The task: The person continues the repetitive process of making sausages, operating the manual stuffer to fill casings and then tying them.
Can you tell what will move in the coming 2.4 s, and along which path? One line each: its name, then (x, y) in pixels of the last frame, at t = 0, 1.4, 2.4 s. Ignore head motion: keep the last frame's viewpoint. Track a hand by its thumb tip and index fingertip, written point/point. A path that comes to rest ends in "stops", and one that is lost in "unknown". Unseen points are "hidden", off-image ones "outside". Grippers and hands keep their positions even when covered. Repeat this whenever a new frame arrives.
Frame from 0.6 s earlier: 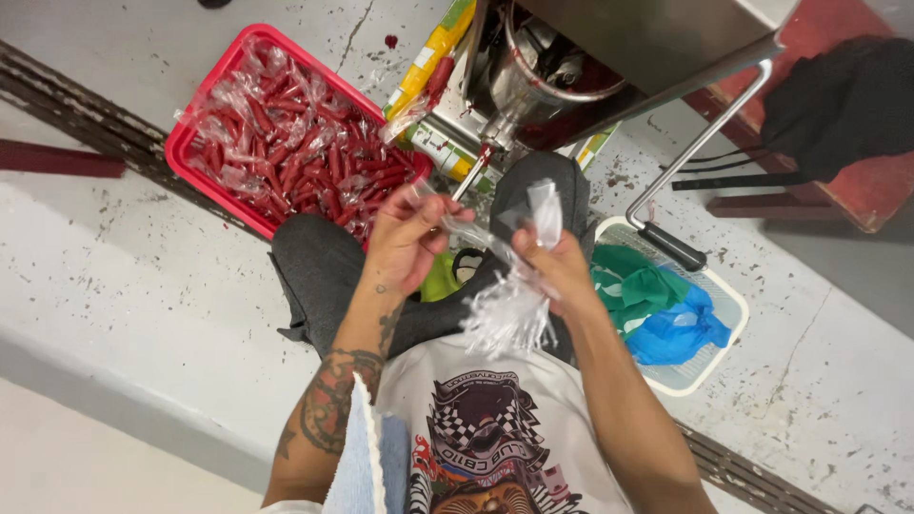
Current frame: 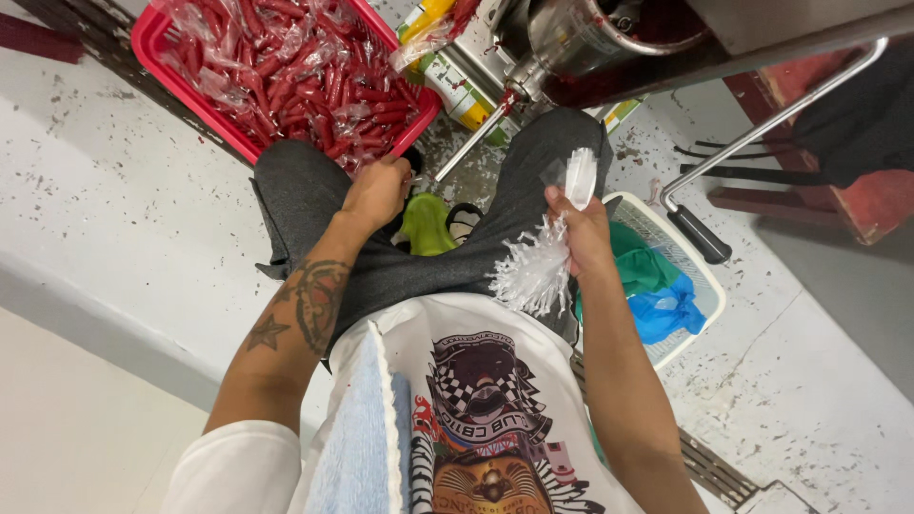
bundle of white plastic casings: (550, 246) (815, 109) (663, 224)
single clear plastic casing: (401, 177) (455, 154) (444, 179)
metal stuffer crank with black grip: (757, 133) hidden (774, 102)
left hand: (405, 194)/(406, 187) (477, 161)/(470, 164) (449, 181)/(449, 185)
right hand: (549, 194)/(557, 205) (908, 89)/(901, 83) (709, 168)/(715, 162)

